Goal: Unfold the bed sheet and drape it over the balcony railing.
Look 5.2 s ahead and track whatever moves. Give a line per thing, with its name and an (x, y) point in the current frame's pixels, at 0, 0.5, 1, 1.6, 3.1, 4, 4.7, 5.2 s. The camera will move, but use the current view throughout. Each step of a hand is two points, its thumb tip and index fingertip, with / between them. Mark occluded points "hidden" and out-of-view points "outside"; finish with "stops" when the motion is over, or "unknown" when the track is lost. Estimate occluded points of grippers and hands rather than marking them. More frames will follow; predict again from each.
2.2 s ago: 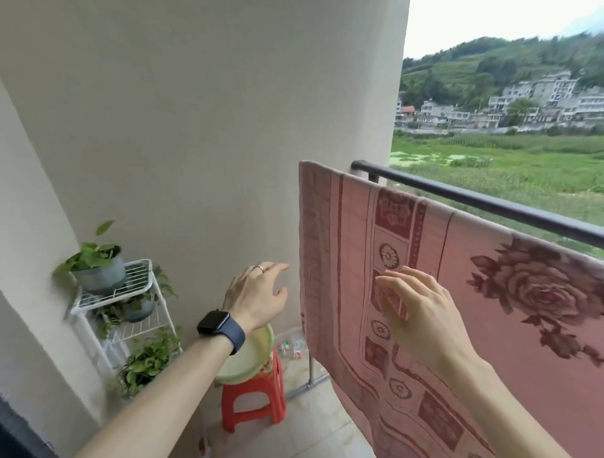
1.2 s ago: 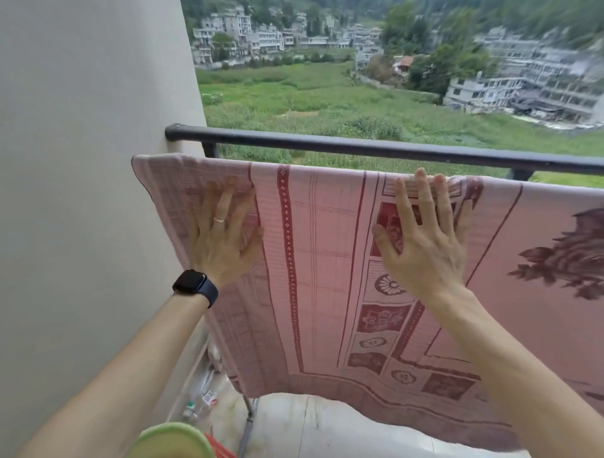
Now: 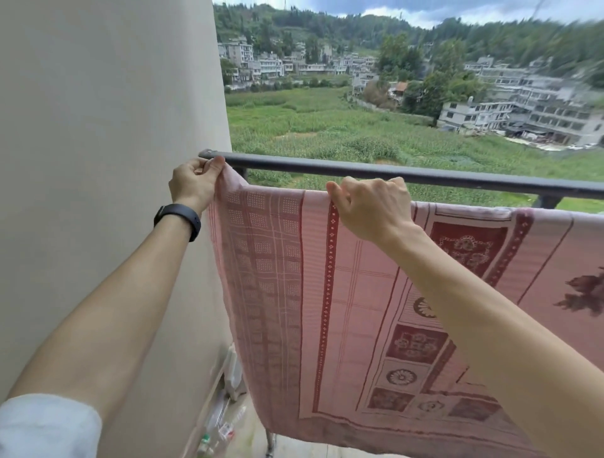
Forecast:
pink floral bed sheet: (396, 316) (406, 321) (427, 317) (542, 338) outside outside outside outside
left hand: (223, 156)/(218, 168) (281, 190)/(275, 196) (284, 180)/(273, 201) (427, 208)/(403, 205) outside outside outside outside
right hand: (332, 181)/(349, 204) (463, 207)/(464, 207) (538, 202)/(526, 216) outside outside outside outside outside

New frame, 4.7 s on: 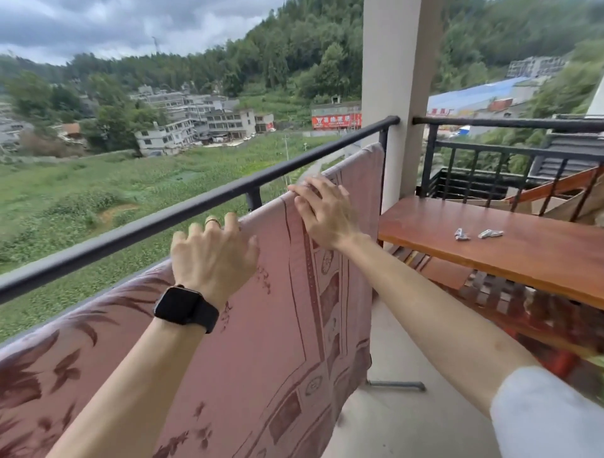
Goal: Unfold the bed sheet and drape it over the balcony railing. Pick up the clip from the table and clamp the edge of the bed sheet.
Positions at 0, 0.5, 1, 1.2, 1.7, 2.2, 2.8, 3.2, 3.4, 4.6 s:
pink floral bed sheet: (241, 345) (269, 320) (293, 296) (318, 289) (325, 277) (310, 272) (384, 291) stops
gray plastic clip: (460, 232) (460, 232) (460, 232) (460, 232) (460, 232) (460, 232) (460, 232) (460, 232) (460, 232) (425, 211)
gray plastic clip: (462, 238) (462, 238) (462, 238) (462, 238) (462, 238) (462, 238) (462, 238) (462, 238) (462, 238) (425, 199)
left hand: (251, 236)/(226, 231) (302, 202)/(286, 207) (372, 156)/(357, 158) (382, 145)/(370, 150) (388, 136)/(382, 141) (385, 141)/(386, 141) (437, 195)/(434, 195) (460, 232)/(458, 235) (463, 235)/(461, 237) (432, 198)/(432, 197)
right hand: (302, 197)/(294, 188) (350, 169)/(340, 164) (383, 150)/(376, 165) (391, 150)/(389, 157) (386, 171)/(384, 174) (385, 167)/(380, 172) (472, 200)/(468, 199) (494, 232)/(488, 232) (491, 234)/(484, 233) (441, 202)/(438, 195)

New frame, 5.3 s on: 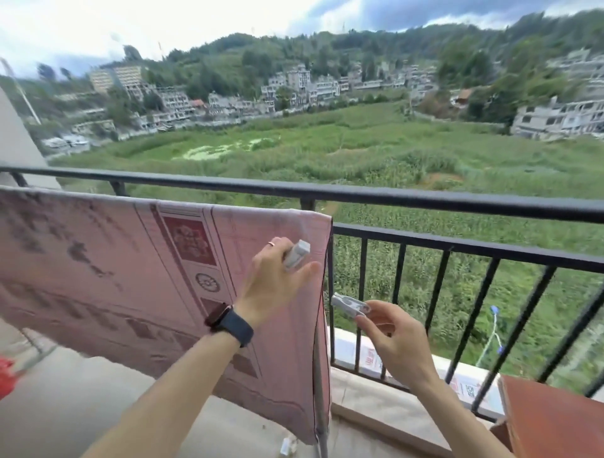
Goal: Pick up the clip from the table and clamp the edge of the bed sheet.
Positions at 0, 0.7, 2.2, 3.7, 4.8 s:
pink floral bed sheet: (165, 279) (162, 265) (224, 270) (246, 339) (243, 356)
gray plastic clip: (349, 305) (332, 231) (307, 216) hidden hidden
gray plastic clip: (296, 254) (331, 192) (362, 434) hidden hidden
left hand: (317, 262)/(297, 267) (324, 215)/(318, 207) (357, 431)/(351, 428) (334, 411)/(329, 404) (336, 411)/(333, 405)
right hand: (357, 320)/(361, 306) (354, 232)/(354, 226) (366, 449)/(367, 443) (331, 425)/(328, 426) (334, 442)/(329, 437)

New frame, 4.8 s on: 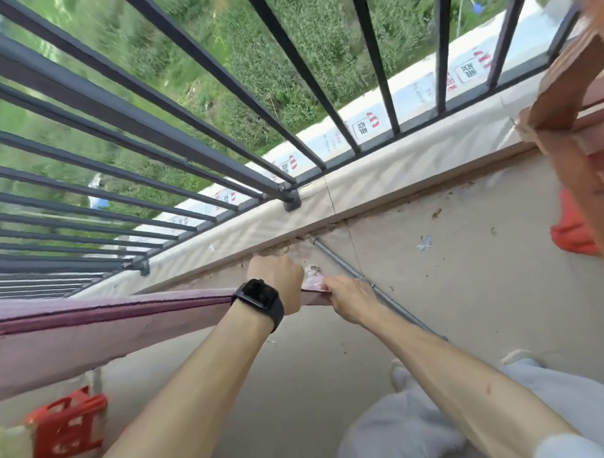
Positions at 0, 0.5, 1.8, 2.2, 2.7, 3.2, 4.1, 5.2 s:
pink floral bed sheet: (118, 330) (163, 328) (176, 337) (175, 340) (166, 342) (166, 342) (173, 335) (129, 182)
gray plastic clip: hidden hidden hidden hidden (381, 289) (377, 290) (346, 279) hidden
left hand: (299, 282)/(283, 287) (332, 274)/(326, 272) (340, 270)/(326, 274) (327, 274)/(328, 276) (325, 272)/(326, 276) (334, 273)/(326, 278) (334, 278)/(323, 278) unknown
right hand: (335, 292)/(327, 289) (338, 283)/(332, 281) (355, 278)/(350, 273) (348, 299)/(347, 270) (377, 278)/(379, 277) (373, 287)/(376, 282) (343, 286)/(340, 264) unknown

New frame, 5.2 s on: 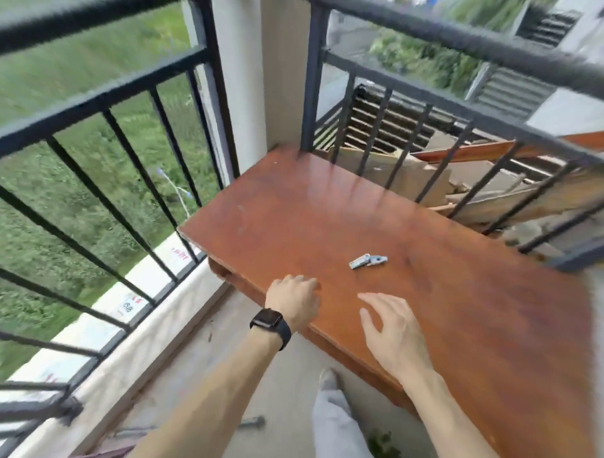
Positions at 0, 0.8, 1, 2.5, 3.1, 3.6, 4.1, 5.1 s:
gray plastic clip: (360, 262) (368, 248) (355, 242) hidden hidden hidden hidden hidden
left hand: (318, 292)/(317, 288) (358, 258)/(353, 257) (346, 252)/(340, 253) unknown
right hand: (365, 310)/(359, 297) (374, 276)/(371, 266) (374, 263)/(371, 259) unknown

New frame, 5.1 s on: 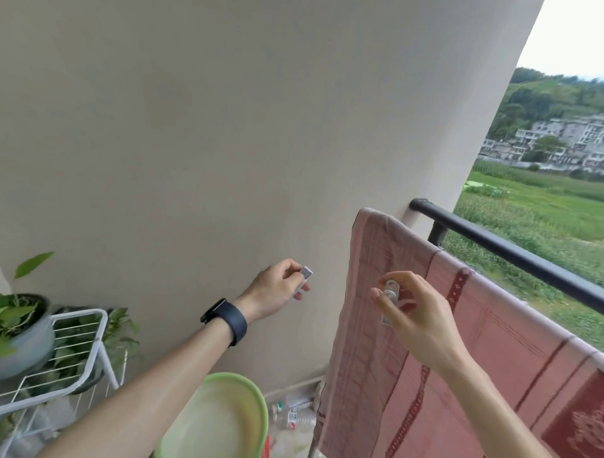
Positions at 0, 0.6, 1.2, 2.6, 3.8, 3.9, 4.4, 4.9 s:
pink floral bed sheet: (462, 354) (361, 261) (367, 262) (354, 252) (351, 266) stops
gray plastic clip: (304, 276) (346, 220) (359, 220) (357, 207) (371, 209) stops
gray plastic clip: (390, 298) (386, 239) (384, 203) (381, 194) (332, 270) (328, 281) (323, 276) (315, 289)
left hand: (300, 274)/(305, 278) (354, 218)/(355, 222) (368, 219)/(369, 222) (349, 209)/(349, 207) (327, 273)/(332, 273) (324, 282)/(327, 282) (320, 263)/(321, 264) (310, 291)/(312, 290)
right hand: (373, 292)/(378, 282) (352, 200)/(379, 202) (366, 207)/(375, 211) (369, 193)/(365, 192) (341, 251)/(340, 246) (338, 267)/(339, 262) (322, 277)/(328, 276) (307, 296)/(313, 296)

